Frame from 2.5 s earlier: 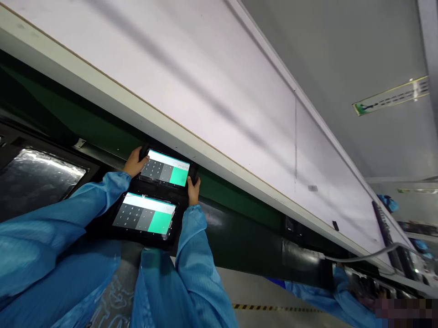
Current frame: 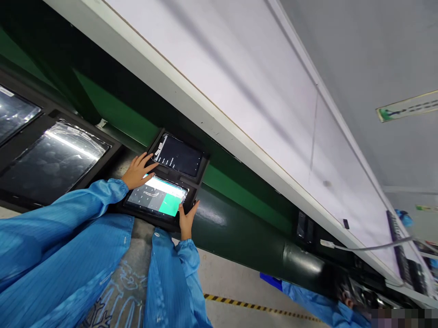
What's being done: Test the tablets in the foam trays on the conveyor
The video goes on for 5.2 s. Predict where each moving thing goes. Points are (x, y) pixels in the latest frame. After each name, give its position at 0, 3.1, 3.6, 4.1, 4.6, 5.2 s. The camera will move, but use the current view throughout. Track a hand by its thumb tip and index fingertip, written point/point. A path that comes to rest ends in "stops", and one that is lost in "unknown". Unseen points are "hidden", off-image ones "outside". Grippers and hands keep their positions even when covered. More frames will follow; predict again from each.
black foam tray with two tablets: (168, 178) (254, 188) stops
black foam tray with two tablets: (31, 142) (163, 185) (162, 182) (165, 178) (166, 178) (162, 179)
left hand: (153, 173)/(158, 164) (175, 149)/(171, 142) (173, 146)/(169, 142) (131, 172)/(132, 165) (135, 189)/(139, 180) (136, 212)/(145, 208)
right hand: (182, 204)/(198, 200) (217, 197)/(209, 193) (161, 186)/(160, 181) (141, 183)/(144, 174) (166, 176)/(166, 169) (193, 179)/(198, 177)

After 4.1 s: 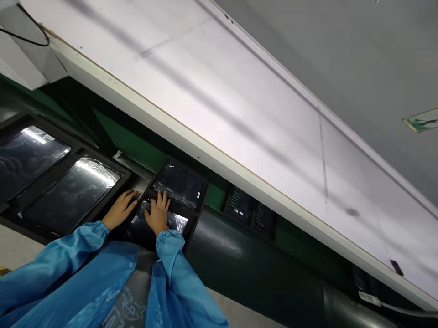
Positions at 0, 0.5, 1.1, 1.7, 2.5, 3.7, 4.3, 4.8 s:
left hand: (136, 199)/(137, 192) (138, 217)/(143, 207) (138, 242)/(147, 238) (130, 215)/(128, 204) (133, 226)/(133, 217) (136, 219)/(137, 209) (147, 215)/(150, 205) (156, 211)/(156, 204)
right hand: (145, 211)/(149, 200) (170, 203)/(170, 196) (197, 206)/(203, 202) (140, 228)/(142, 217) (185, 188)/(186, 181) (181, 240)/(190, 232) (185, 234)/(187, 227) (176, 245)/(178, 236)

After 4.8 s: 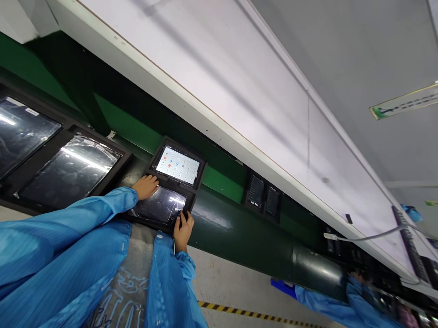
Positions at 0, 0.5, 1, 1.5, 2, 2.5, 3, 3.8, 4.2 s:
left hand: (159, 190)/(158, 184) (158, 189)/(157, 183) (160, 189)/(158, 183) (160, 188)/(158, 183) (159, 189)/(157, 185) (160, 191)/(157, 187) (156, 195)/(158, 192) (160, 189)/(159, 183) (142, 184)/(144, 177)
right hand: (180, 218)/(180, 211) (183, 219)/(184, 212) (185, 207)/(186, 200) (183, 175)/(184, 168) (188, 183)/(189, 176) (193, 179)/(195, 173) (172, 227)/(185, 218) (160, 220)/(159, 210) (147, 214)/(143, 208)

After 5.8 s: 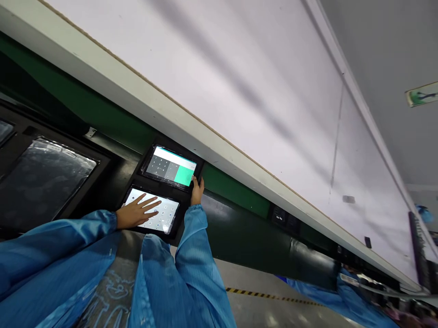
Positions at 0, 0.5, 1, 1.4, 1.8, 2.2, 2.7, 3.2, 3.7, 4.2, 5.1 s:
left hand: (146, 216)/(159, 214) (155, 164)/(141, 146) (157, 155)/(147, 143) (155, 154)/(147, 143) (154, 155)/(146, 144) (134, 191)/(128, 174) (145, 189)/(150, 179) (132, 195)/(127, 177) (126, 207)/(125, 188) (127, 215)/(136, 206) (123, 213)/(124, 193)
right hand: (195, 177)/(199, 174) (195, 176)/(199, 175) (194, 177)/(199, 175) (191, 177)/(199, 175) (192, 176)/(200, 175) (174, 218)/(189, 208) (174, 218)/(188, 210) (171, 221)/(187, 211) stops

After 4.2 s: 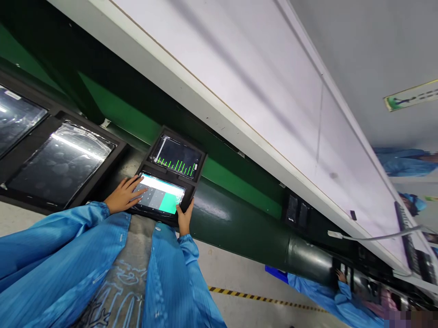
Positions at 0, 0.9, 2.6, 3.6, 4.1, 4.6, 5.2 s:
black foam tray with two tablets: (168, 177) (167, 176) (163, 175) (220, 208) (254, 183) (246, 175) (246, 175)
black foam tray with two tablets: (34, 141) (34, 141) (34, 141) (34, 141) (174, 182) (166, 181) (164, 179)
left hand: (139, 197)/(147, 190) (136, 196)/(136, 178) (134, 188)/(134, 183) (200, 182)/(197, 181) (180, 161)/(179, 154) (176, 151)/(175, 144) (175, 146)/(173, 139)
right hand: (178, 205)/(193, 198) (176, 205)/(192, 197) (180, 200)/(186, 196) (222, 241)/(208, 232) (230, 173)/(229, 172) (200, 198)/(196, 196) (157, 185)/(160, 176)

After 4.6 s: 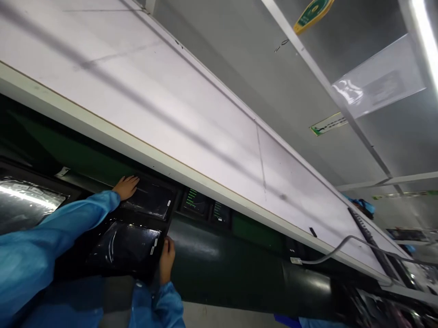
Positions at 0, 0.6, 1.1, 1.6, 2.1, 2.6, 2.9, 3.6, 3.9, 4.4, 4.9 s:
left hand: (142, 188)/(141, 181) (140, 182)/(139, 175) (73, 264)/(79, 240) (89, 269)/(104, 256) (115, 269)/(128, 259) (83, 257)/(92, 243) (87, 257)/(82, 239) (82, 266)/(95, 251) (90, 260)/(103, 245) (84, 254)/(89, 234) (89, 249)/(91, 231)
right hand: (169, 238)/(165, 236) (116, 231)/(122, 219) (117, 228)/(122, 217) (150, 204)/(150, 198) (158, 226)/(160, 220) (144, 231)/(145, 226) (125, 217)/(127, 208) (157, 201)/(158, 195) (151, 239)/(151, 233) (147, 255)/(152, 246) (132, 227)/(137, 218)

